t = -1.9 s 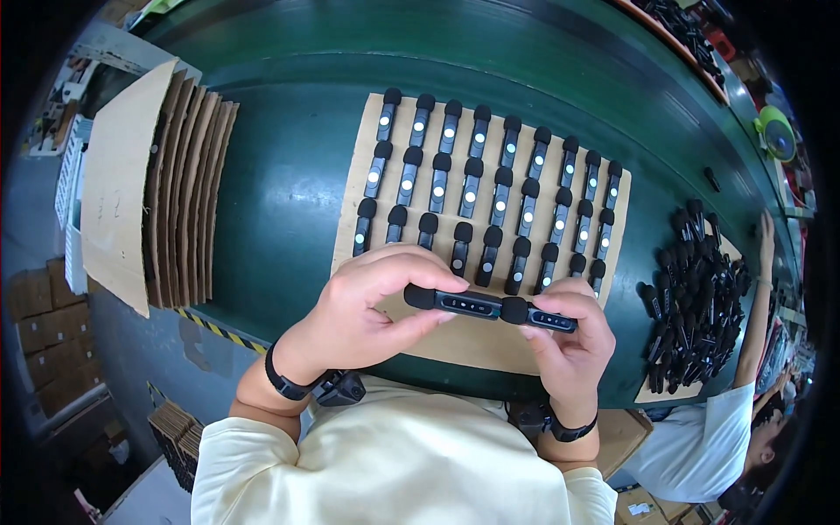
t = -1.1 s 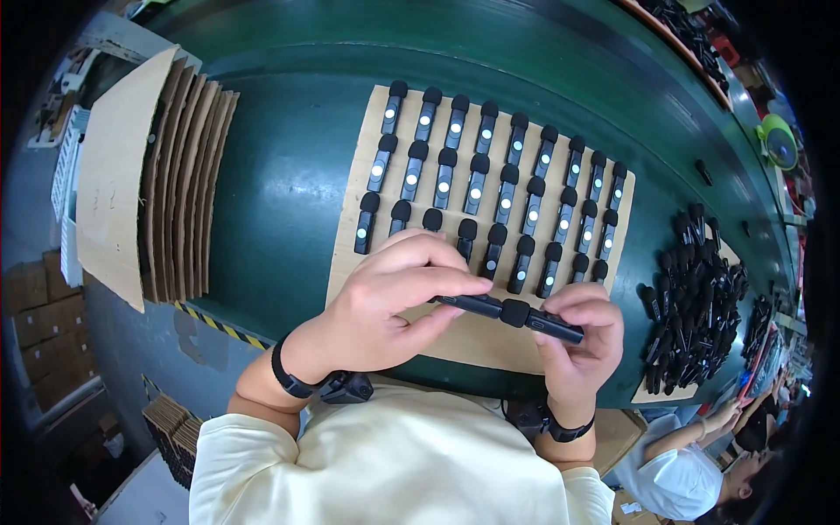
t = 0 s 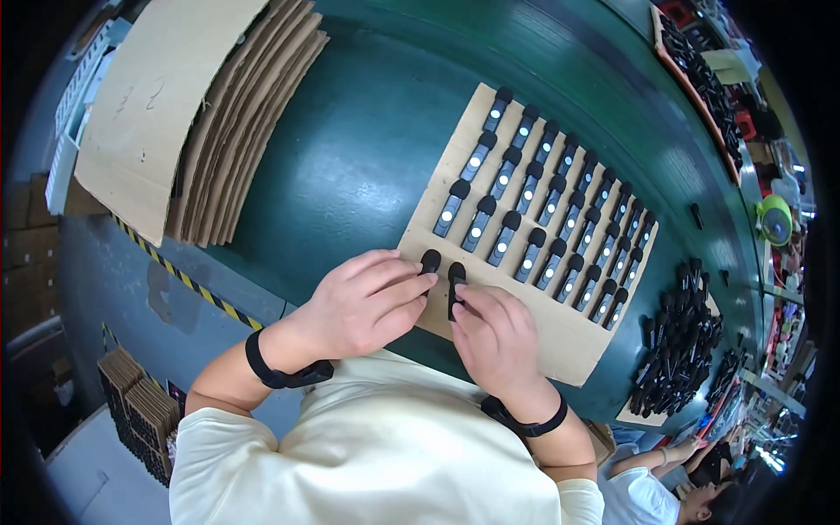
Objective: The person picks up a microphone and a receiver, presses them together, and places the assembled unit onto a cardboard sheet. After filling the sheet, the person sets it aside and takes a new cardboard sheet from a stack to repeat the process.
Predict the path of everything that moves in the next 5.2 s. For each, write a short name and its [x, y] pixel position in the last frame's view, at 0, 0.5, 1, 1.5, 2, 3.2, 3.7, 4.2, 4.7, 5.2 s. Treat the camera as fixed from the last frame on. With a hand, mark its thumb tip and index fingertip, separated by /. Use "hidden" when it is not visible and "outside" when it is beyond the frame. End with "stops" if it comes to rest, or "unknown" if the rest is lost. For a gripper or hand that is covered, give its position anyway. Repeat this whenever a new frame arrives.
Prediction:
black clip-on microphone: [455, 290] [456, 273] stops
black clip-on microphone: hidden hidden [663, 332] [652, 337] [592, 343] [494, 308] [483, 286] stops
black clip-on microphone: [697, 217] [697, 217] [697, 217] [697, 217] [697, 217] [697, 217] [697, 217] [697, 217] [697, 217] [668, 120]
black clip-on microphone: hidden hidden [737, 274] [737, 274] [737, 274] [737, 274] [737, 274] [737, 274] [696, 214] [689, 197]
left hand: [409, 310]/[416, 302] [411, 306]/[422, 294] [395, 294]/[412, 279] [451, 302]/[477, 287] [531, 340]/[558, 318] [427, 271]/[431, 258] [405, 238]/[407, 225] [506, 81]/[515, 66] [571, 69]/[577, 60] [565, 80]/[575, 73]
right hand: [457, 319]/[457, 308] [445, 314]/[441, 294] [541, 320]/[551, 302] [642, 343]/[654, 336] [550, 340]/[574, 325] [487, 332]/[495, 319] [470, 329]/[468, 314] [659, 286]/[675, 269] [694, 226]/[703, 210] [680, 204]/[685, 200]

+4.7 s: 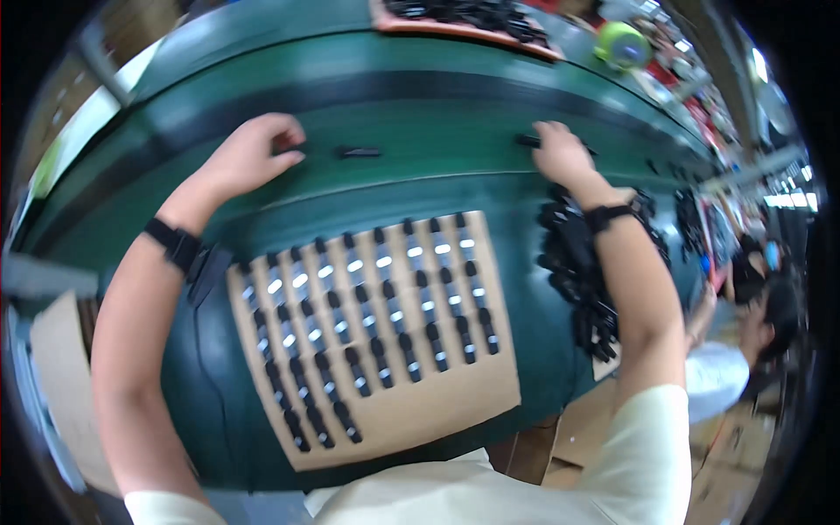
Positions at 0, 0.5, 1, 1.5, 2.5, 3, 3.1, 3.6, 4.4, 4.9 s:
black clip-on microphone: [357, 152] [344, 148] [320, 210] [281, 430] [344, 442] [345, 443] [345, 444] [367, 431] [379, 414] [380, 400]
black clip-on microphone: [532, 140] [505, 139] [558, 287] [491, 411] [399, 441] [403, 437] [402, 438] [408, 430] [403, 419] [398, 403]
left hand: [294, 158]/[294, 141] [308, 162]/[312, 145] [252, 217]/[255, 181] [256, 414]/[237, 388] [357, 447]/[340, 429] [362, 447]/[345, 429] [359, 446]/[345, 431] [362, 435]/[363, 420] [391, 450]/[393, 444] [390, 442]/[393, 431]
right hand: [542, 150]/[540, 126] [510, 148]/[512, 138] [501, 291]/[496, 256] [438, 402]/[438, 375] [411, 427]/[410, 411] [415, 428]/[416, 410] [420, 423]/[417, 412] [426, 418]/[428, 406] [429, 433]/[420, 432] [423, 427]/[408, 423]

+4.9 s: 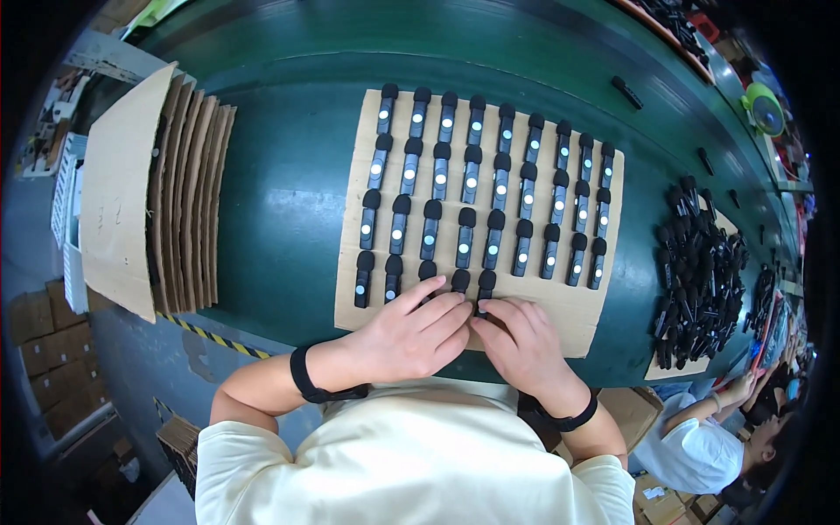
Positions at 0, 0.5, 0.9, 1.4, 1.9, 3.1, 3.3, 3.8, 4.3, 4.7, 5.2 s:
black clip-on microphone: [626, 92] [626, 92] [610, 80] [538, 295] [513, 316] [506, 300] [519, 291] [528, 321] [522, 349] [525, 337] [530, 321]
left hand: [448, 337]/[459, 325] [404, 278]/[408, 262] [410, 263]/[413, 246] [497, 311]/[521, 268] [485, 321]/[498, 303] [433, 281]/[433, 265] [426, 278]/[426, 263] [447, 290]/[448, 276] [478, 346]/[486, 334] [496, 353]/[506, 341] [487, 333]/[501, 312]
right hand: [486, 336]/[478, 323] [636, 149]/[637, 125] [619, 98]/[618, 86] [539, 322]/[548, 284] [510, 328]/[526, 297] [512, 336]/[510, 322] [546, 319]/[551, 294] [541, 334]/[545, 306] [527, 338]/[528, 326] [526, 333]/[531, 319] [530, 339]/[536, 323]

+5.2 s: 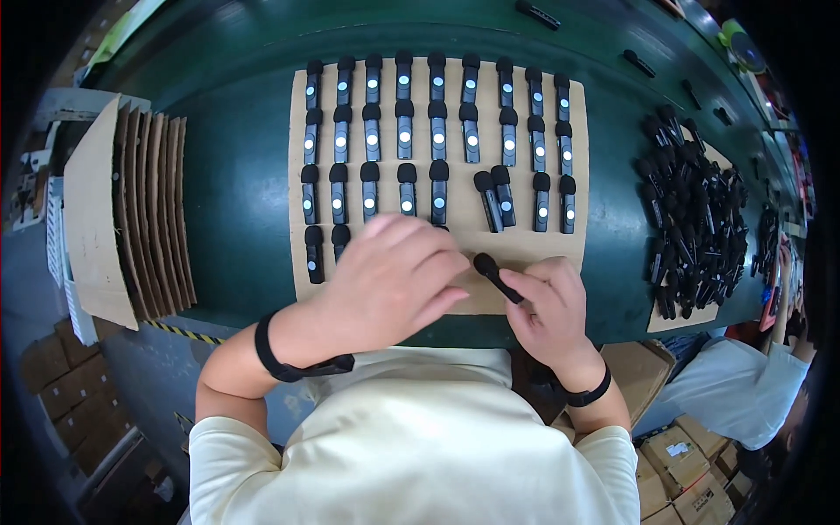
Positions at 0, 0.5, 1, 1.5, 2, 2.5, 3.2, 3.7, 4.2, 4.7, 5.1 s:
black clip-on microphone: [497, 277] [477, 267] stops
black clip-on microphone: [538, 14] [538, 14] [538, 14] [538, 14] [538, 14] outside [409, 250] [408, 259] [402, 254] [440, 256] [476, 266]
black clip-on microphone: [639, 63] [639, 63] [639, 63] [639, 63] [572, 25] [578, 32] [529, 266] [488, 259] [471, 249] [485, 253] [525, 273]
left hand: [450, 294]/[459, 268] [407, 225]/[417, 202] [412, 198]/[423, 177] [394, 119]/[396, 100] outside [411, 1]/outside [408, 270]/[410, 230] [409, 277]/[411, 246] [409, 266]/[415, 240] [428, 264]/[444, 240] [463, 277]/[485, 250]
right hand: [507, 297]/[508, 278] [486, 305]/[477, 283] [515, 251]/[510, 225] [525, 230]/[521, 201] [592, 50]/[591, 31] [591, 63]/[590, 44] [513, 276]/[528, 246] [489, 281]/[501, 248] [495, 272]/[503, 242] [499, 266]/[499, 239] [531, 278]/[538, 256]

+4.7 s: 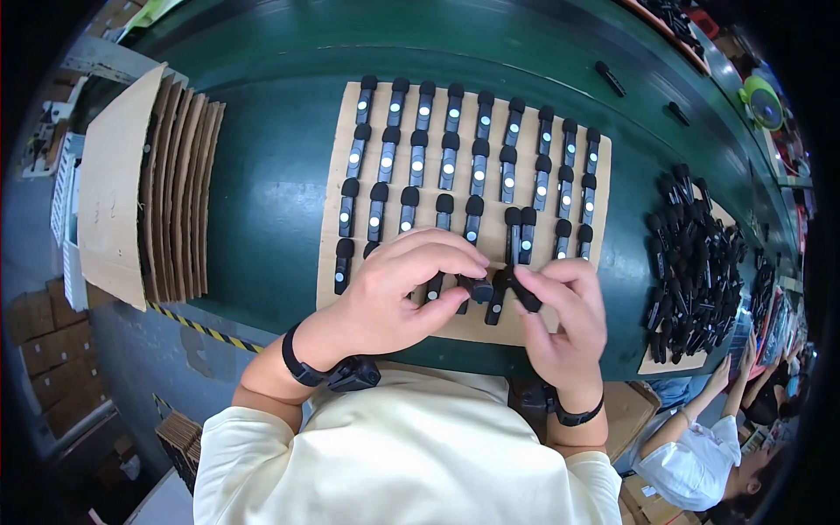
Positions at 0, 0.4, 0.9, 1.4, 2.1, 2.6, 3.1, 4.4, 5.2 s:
black clip-on microphone: [475, 287] [502, 298] [528, 301] [523, 285] stops
black clip-on microphone: [522, 291] [553, 313] [559, 321] [551, 298] stops
black clip-on microphone: [610, 79] [610, 79] [610, 79] [610, 79] [610, 79] [610, 79] [509, 23] [498, 307] [569, 311]
black clip-on microphone: [677, 113] [677, 113] [677, 113] [677, 113] [677, 113] [620, 69] [648, 145] [653, 178] [653, 178]
left hand: [457, 291]/[478, 273] [486, 307]/[511, 286] [511, 347]/[526, 338] [509, 336]/[519, 325] [490, 288]/[501, 275] [483, 23]/[485, 15] [478, 32]/[482, 26] [479, 317]/[495, 291] [461, 302]/[468, 283]
right hand: [520, 301]/[526, 277] [545, 314]/[556, 295] [552, 341]/[557, 330] [543, 334]/[542, 324] [642, 206]/[645, 180] [621, 78]/[619, 61] [650, 158]/[651, 130] [513, 324]/[531, 289] [572, 325]/[586, 309]

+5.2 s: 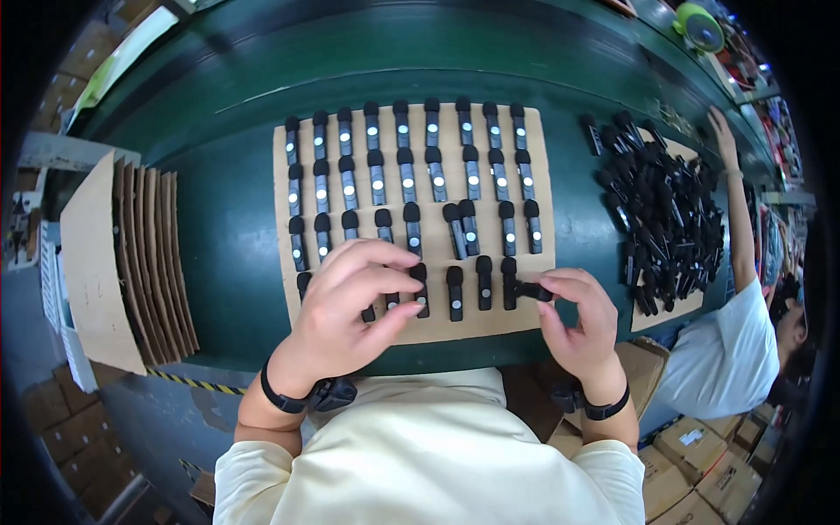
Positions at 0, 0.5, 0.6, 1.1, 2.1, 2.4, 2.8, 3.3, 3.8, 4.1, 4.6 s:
cardboard sheet with handwriting: [92, 262] [92, 262] [92, 262] [92, 262] [99, 290] [119, 250] [104, 259] [172, 278] [385, 243] [390, 236] [402, 225]
left hand: [414, 308]/[412, 289] [350, 295]/[347, 287] [350, 295]/[347, 288] [310, 318]/[302, 314] [91, 334]/[94, 329] [92, 324]/[94, 319] [77, 347]/[78, 339] [163, 371]/[128, 324] [307, 316]/[293, 288] [303, 313]/[290, 286] [275, 253]/[266, 218]
right hand: [537, 304]/[545, 284] [541, 319]/[542, 316] [543, 314]/[544, 311] [501, 344]/[497, 320] [144, 251]/[154, 245] [145, 257]/[154, 247] [142, 261]/[149, 235] [455, 217]/[457, 144] [566, 252]/[569, 209] [559, 251]/[560, 210] [563, 233]/[564, 202]

